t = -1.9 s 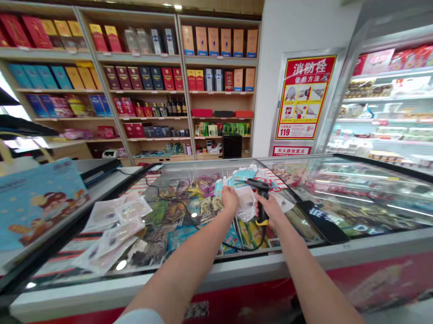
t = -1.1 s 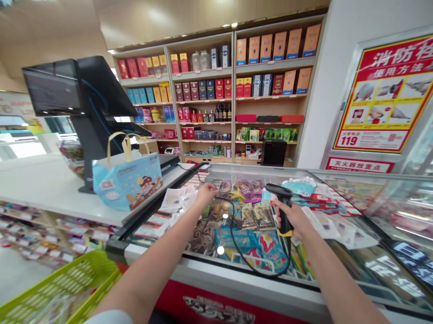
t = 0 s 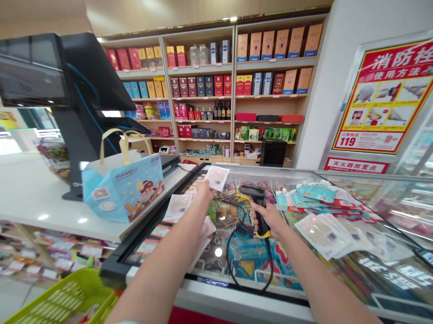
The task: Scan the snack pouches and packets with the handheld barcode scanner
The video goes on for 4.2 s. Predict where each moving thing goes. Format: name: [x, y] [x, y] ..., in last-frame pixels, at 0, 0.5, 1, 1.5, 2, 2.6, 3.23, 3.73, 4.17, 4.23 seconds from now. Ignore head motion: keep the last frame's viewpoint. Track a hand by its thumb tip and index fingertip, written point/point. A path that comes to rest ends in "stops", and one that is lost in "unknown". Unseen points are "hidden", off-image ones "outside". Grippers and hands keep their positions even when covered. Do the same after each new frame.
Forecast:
black and yellow barcode scanner: [258, 206] [261, 210] [283, 212] [345, 229] [356, 231] [327, 220] [259, 203] [250, 208] stops
white translucent snack packet: [217, 177] [235, 184] [250, 188] [306, 218] [327, 228] [316, 228] stops
white translucent snack packet: [207, 228] [207, 228] [207, 228] [207, 228] [207, 228] [207, 228] [198, 228] [216, 183] [219, 187] [219, 186]
left hand: [210, 175]/[211, 175] [227, 185]/[226, 181] [240, 188]/[237, 182] [289, 212]/[286, 206] [313, 230]/[306, 214] [254, 219]/[253, 207] [204, 220]/[201, 216] [207, 182]/[209, 181] stops
right hand: [248, 203]/[254, 207] [250, 208]/[258, 216] [270, 207]/[278, 213] [327, 221]/[337, 229] [338, 223]/[346, 230] [313, 214]/[320, 221] [249, 199]/[256, 204] [240, 205]/[246, 209] stops

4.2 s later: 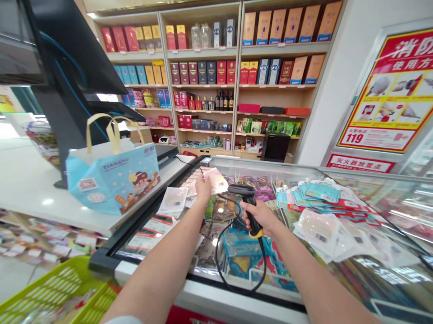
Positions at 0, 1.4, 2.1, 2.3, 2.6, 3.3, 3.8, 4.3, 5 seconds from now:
black and yellow barcode scanner: [248, 204] [364, 233] [369, 231] [346, 224] [299, 213] [245, 200] [247, 200] [246, 205] [245, 204]
white translucent snack packet: [216, 181] [315, 215] [325, 224] stops
white translucent snack packet: [174, 200] [174, 200] [174, 200] [174, 200] [174, 200] [175, 198] [216, 176] [219, 180] [218, 180]
left hand: [207, 177]/[209, 177] [296, 201]/[296, 201] [288, 201]/[285, 194] [264, 192]/[261, 187] [209, 187]/[204, 182] [173, 201]/[168, 200] [210, 172]/[212, 176] [212, 177]/[214, 182] [211, 178]/[212, 184]
right hand: [237, 204]/[245, 210] [347, 222]/[352, 229] [353, 223]/[354, 227] [330, 217]/[335, 224] [286, 207]/[293, 213] [234, 198]/[241, 202] [237, 196]/[242, 201] [236, 203]/[242, 207] [235, 204]/[243, 211]

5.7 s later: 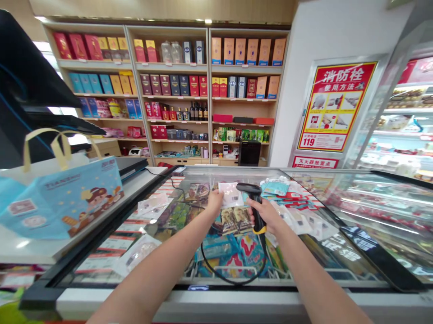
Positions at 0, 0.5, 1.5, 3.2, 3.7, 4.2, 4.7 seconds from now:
black and yellow barcode scanner: [254, 202] [298, 206] [255, 206] [208, 211] [208, 212] [235, 205] [293, 207]
white translucent snack packet: [229, 194] [245, 199] [280, 210] [280, 210] [280, 210] [280, 210] hidden
white translucent snack packet: [153, 206] [153, 206] [153, 206] [176, 192] [175, 193] [206, 191] [268, 199]
right hand: [244, 199]/[250, 203] [286, 202]/[292, 207] [244, 203]/[251, 208] [199, 213]/[206, 215] [198, 214]/[204, 215] [224, 204]/[231, 207] [280, 207]/[285, 208]

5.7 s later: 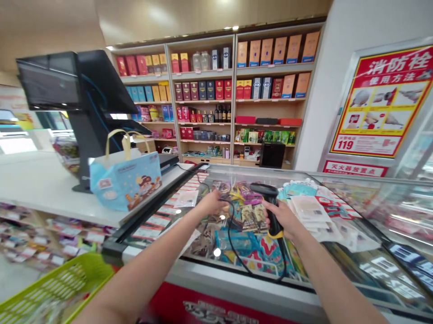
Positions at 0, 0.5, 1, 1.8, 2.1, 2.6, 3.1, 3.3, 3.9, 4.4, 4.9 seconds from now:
black and yellow barcode scanner: [270, 204] [242, 199] [250, 198] [243, 200] [242, 201] [244, 201] [243, 202] [244, 202] [312, 203] [332, 208] [285, 203]
white translucent snack packet: [187, 239] [179, 240] [214, 178] [219, 180] [220, 180] [220, 181] [220, 181] [221, 180] [292, 204] [310, 204] [309, 202]
left hand: [225, 206]/[221, 198] [175, 238]/[185, 225] [212, 185]/[211, 180] [217, 189]/[216, 185] [218, 188]/[217, 185] [218, 188]/[216, 185] [218, 189]/[217, 185] [218, 189]/[218, 185] [286, 193]/[285, 189] [299, 203]/[298, 195] [238, 189]/[237, 184]
right hand: [258, 202]/[266, 207] [231, 198]/[238, 201] [240, 195]/[245, 200] [233, 199]/[238, 203] [233, 201]/[238, 205] [234, 201]/[239, 205] [235, 202]/[241, 209] [234, 201]/[241, 206] [299, 198]/[304, 203] [317, 204]/[325, 208] [273, 198]/[280, 204]

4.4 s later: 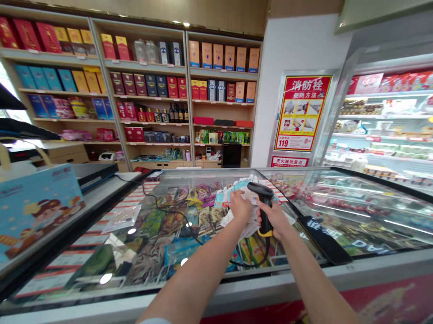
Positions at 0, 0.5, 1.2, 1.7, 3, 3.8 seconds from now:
black and yellow barcode scanner: [264, 203] [229, 206] [187, 211] [184, 213] [181, 217] [255, 202]
white translucent snack packet: [122, 218] [122, 218] [124, 221] [123, 210] [155, 203] [236, 191]
left hand: [245, 201]/[245, 194] [189, 198]/[189, 193] [139, 221]/[120, 219] [128, 210]/[121, 211] [154, 202]/[153, 202] [237, 189]/[231, 182]
right hand: [253, 203]/[260, 204] [218, 203]/[225, 207] [178, 211]/[184, 217] [172, 215]/[181, 218] [169, 220]/[179, 222] [244, 200]/[250, 202]

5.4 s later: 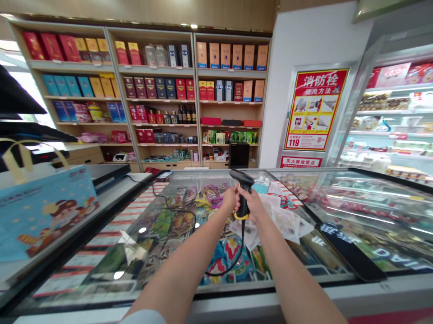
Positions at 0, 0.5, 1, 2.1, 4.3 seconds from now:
black and yellow barcode scanner: [244, 190] [245, 194] [243, 197] [236, 210] [146, 232]
right hand: [236, 188]/[239, 191] [238, 193]/[240, 192] [237, 195]/[238, 196] [227, 211]/[234, 211] [132, 233]/[143, 232]

